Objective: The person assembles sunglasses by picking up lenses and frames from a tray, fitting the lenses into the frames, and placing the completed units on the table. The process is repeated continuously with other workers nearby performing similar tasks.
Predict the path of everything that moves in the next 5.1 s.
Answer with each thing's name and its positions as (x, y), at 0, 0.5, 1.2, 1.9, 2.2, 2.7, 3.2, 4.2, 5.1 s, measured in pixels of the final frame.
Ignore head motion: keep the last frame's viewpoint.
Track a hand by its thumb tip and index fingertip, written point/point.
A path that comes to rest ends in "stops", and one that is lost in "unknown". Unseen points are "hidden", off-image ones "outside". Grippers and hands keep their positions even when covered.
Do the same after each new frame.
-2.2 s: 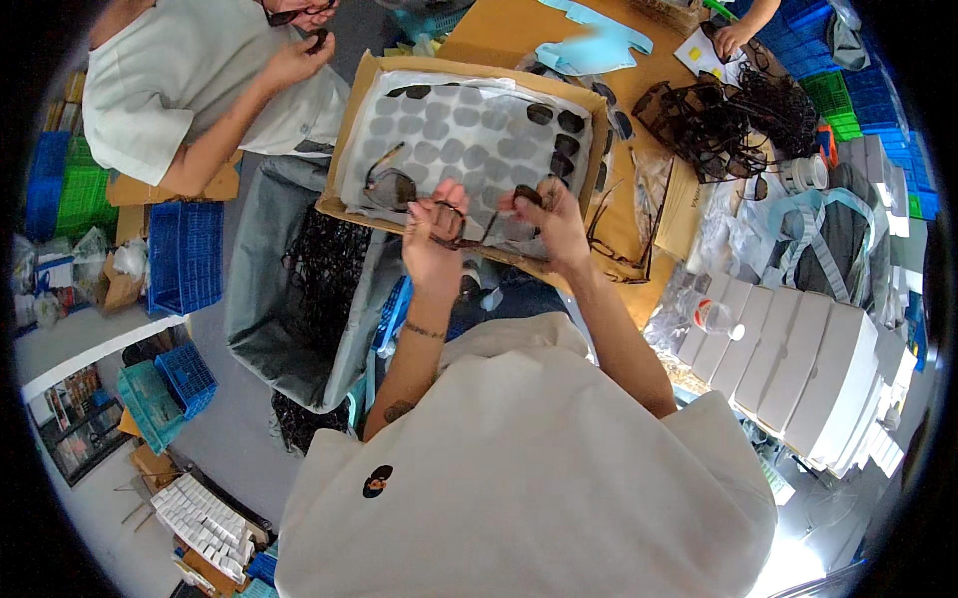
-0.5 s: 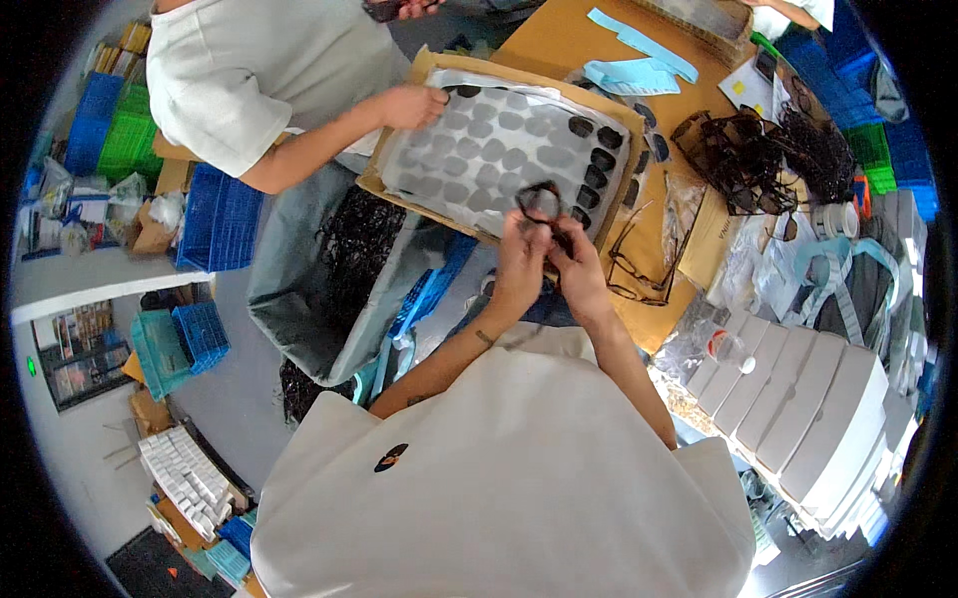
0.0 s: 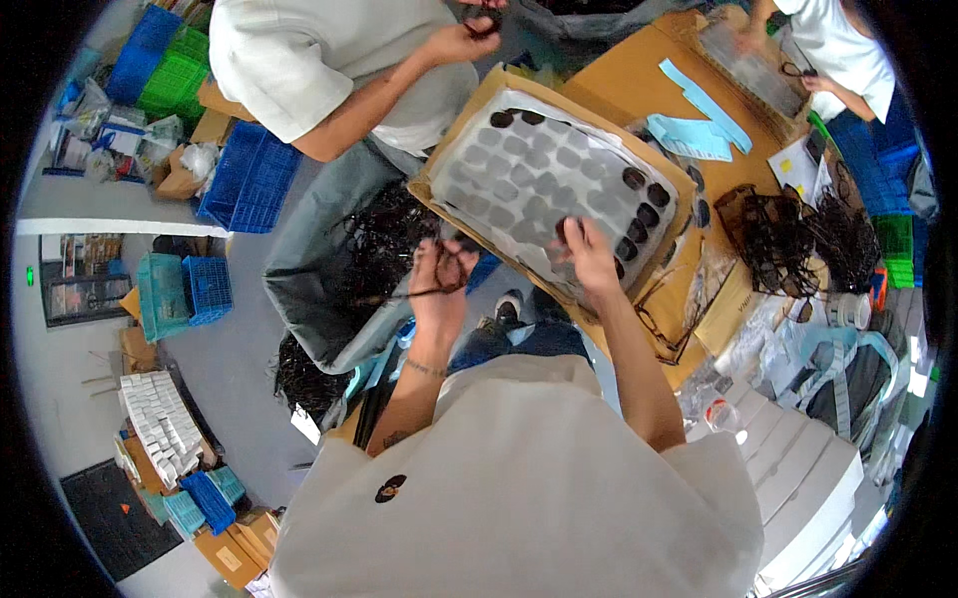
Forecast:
tortoiseshell sunglasses frame: (446, 266) (429, 310) (431, 316) (668, 320) hidden hidden hidden hidden hidden
tortoiseshell sunglasses frame: hidden hidden hidden hidden hidden (815, 299) (770, 303) (617, 314) (520, 299)
dark sunglass lens: (566, 230) (529, 130) stops
dark sunglass lens: hidden hidden hidden hidden hidden hidden hidden (626, 299) (510, 270)
left hand: (429, 247)/(439, 252) (420, 303)/(427, 305) (421, 308)/(427, 308) (651, 356)/(661, 300) (638, 365)/(674, 315) (629, 332)/(644, 326) (645, 353)/(658, 329) (616, 319)/(625, 300) (515, 292)/(526, 300)
right hand: (566, 221)/(558, 221) (520, 133)/(534, 124) (521, 137)/(530, 125) (651, 320)/(674, 298) (647, 316)/(650, 302) (793, 281)/(808, 273) (788, 295)/(794, 300) (617, 324)/(617, 309) (628, 248)/(633, 241)

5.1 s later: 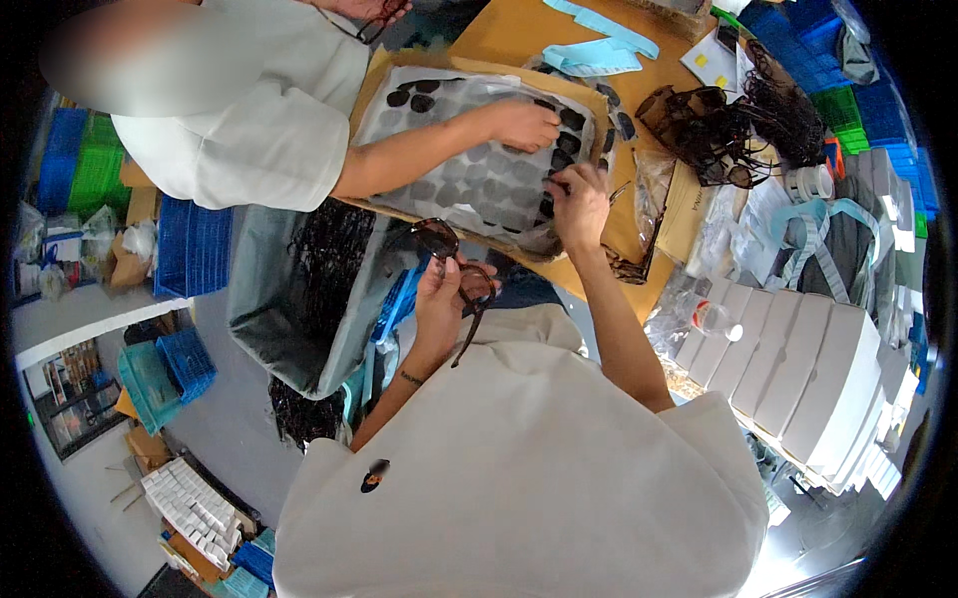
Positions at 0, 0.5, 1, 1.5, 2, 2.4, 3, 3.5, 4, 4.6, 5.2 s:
tortoiseshell sunglasses frame: (457, 262) (449, 260) (451, 253) (464, 234) (488, 210) (407, 225) (326, 318) (344, 272) (629, 219) hidden hidden
tortoiseshell sunglasses frame: hidden hidden hidden hidden hidden hidden hidden hidden (759, 178) (746, 171) (836, 223)
dark sunglass lens: (557, 187) (534, 174) (535, 144) stops
dark sunglass lens: (434, 236) (430, 237) (438, 222) hidden hidden hidden (403, 116) (382, 123) stops
left hand: (450, 257)/(464, 261) (442, 259)/(458, 264) (445, 248)/(463, 256) (450, 230)/(452, 213) (495, 216)/(496, 191) (414, 211)/(421, 219) (314, 303)/(333, 303) (345, 259)/(348, 261) (598, 279)/(613, 230) (603, 286)/(626, 254) (655, 245)/(661, 232)
right hand: (555, 181)/(559, 173) (544, 177)/(547, 176) (542, 157)/(544, 155) (489, 248)/(476, 225) (484, 218)/(477, 203) (464, 247)/(453, 208) (401, 112)/(409, 105) (431, 168)/(436, 153) (627, 236)/(631, 224) (733, 178)/(738, 185) (829, 212)/(830, 214)

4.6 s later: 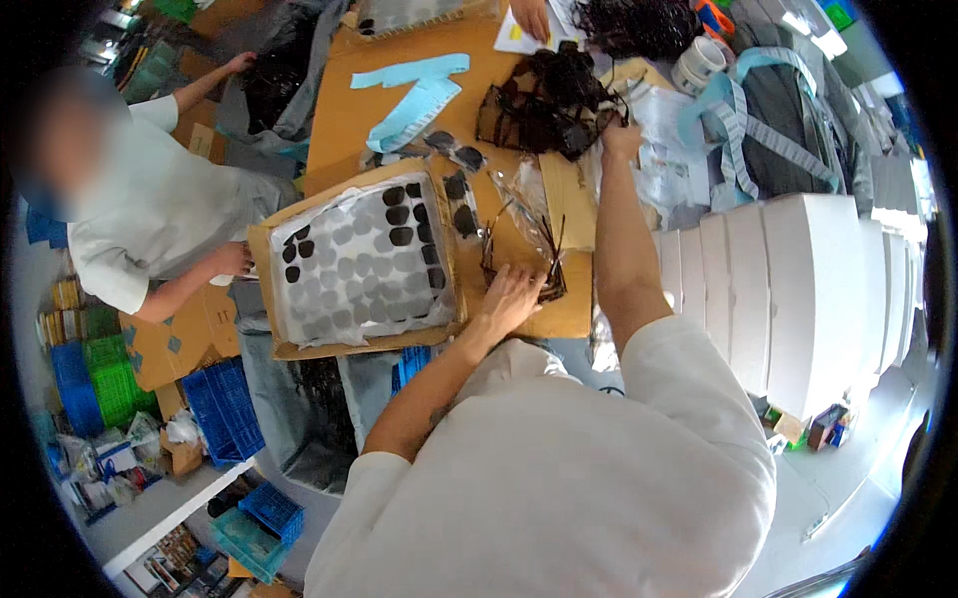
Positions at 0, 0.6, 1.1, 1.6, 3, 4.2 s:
tortoiseshell sunglasses frame: (614, 114) (675, 132) (367, 390) (333, 424) (305, 395) (265, 408)
dark sunglass lens: hidden hidden hidden hidden (423, 251) (401, 261)
dark sunglass lens: hidden hidden (383, 354) hidden (314, 361) (340, 341)
left hand: (539, 309)/(544, 269) (538, 263)/(542, 245) (430, 340)/(434, 324) (403, 354)/(393, 310) (332, 370)/(358, 369) (304, 376)/(304, 366)
right hand: (619, 122)/(630, 125) (691, 107)/(698, 105) (431, 346)/(423, 335) (414, 354)/(395, 332) (415, 259)/(410, 239) (363, 337)/(353, 315)

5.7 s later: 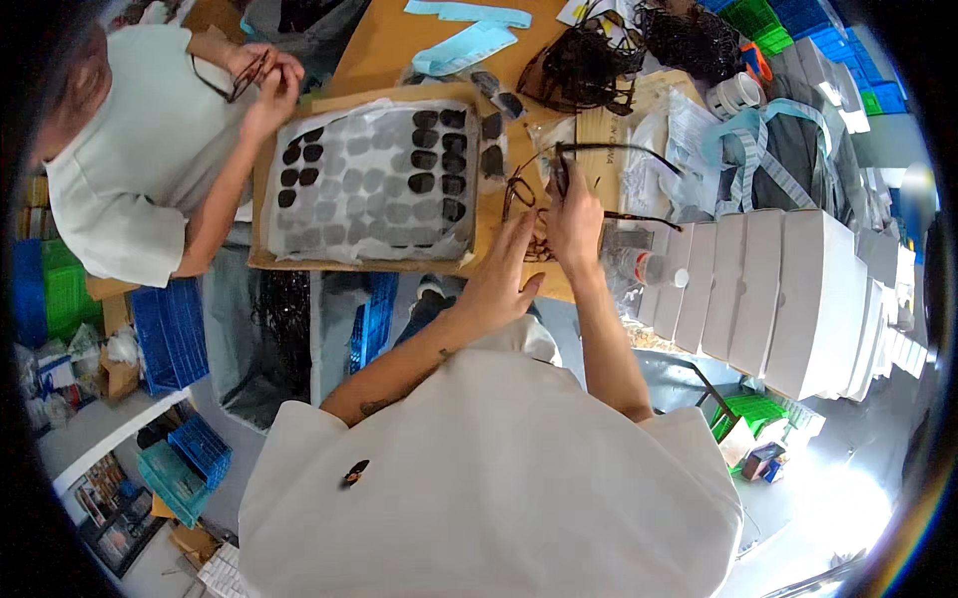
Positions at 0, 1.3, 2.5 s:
dark tortoiseshell sunglasses: hidden (595, 85) (631, 52)
left hand: (535, 278)/(523, 211) (576, 228)/(570, 203) (554, 191)/(556, 163)
right hand: (544, 182)/(549, 172) (586, 110)/(581, 90) (641, 41)/(636, 32)

